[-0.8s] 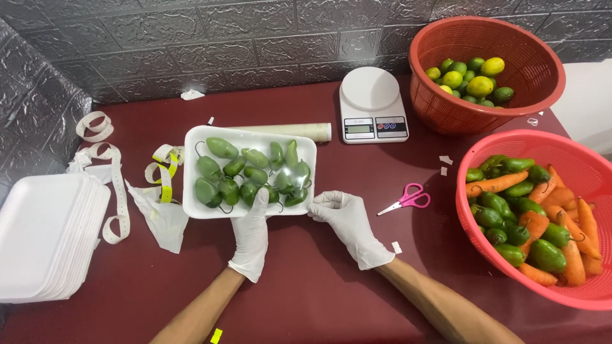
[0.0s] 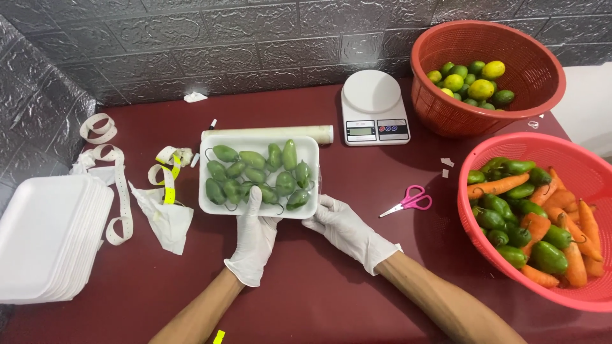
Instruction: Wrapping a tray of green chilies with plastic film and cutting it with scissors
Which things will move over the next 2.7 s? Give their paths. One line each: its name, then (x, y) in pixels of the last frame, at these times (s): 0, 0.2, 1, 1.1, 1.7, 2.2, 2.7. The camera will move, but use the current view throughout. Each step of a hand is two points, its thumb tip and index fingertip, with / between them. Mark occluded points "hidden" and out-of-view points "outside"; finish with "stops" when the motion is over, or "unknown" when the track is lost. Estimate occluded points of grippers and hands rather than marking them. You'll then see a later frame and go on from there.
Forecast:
film-wrapped white tray of green chilies: (259, 175) (257, 176) (259, 177) (262, 177) (274, 183) (274, 182) (268, 179)
left hand: (256, 180)/(256, 175) (264, 187)/(257, 178) (269, 190)/(252, 176) (274, 191)/(255, 176) (277, 198)/(268, 184) (284, 197)/(266, 177) (283, 191)/(263, 174)
right hand: (310, 203)/(307, 204) (311, 204)/(311, 203) (330, 187)/(325, 174) (328, 188)/(324, 181) (331, 193)/(321, 199) (319, 190)/(318, 189) (327, 191)/(315, 180)

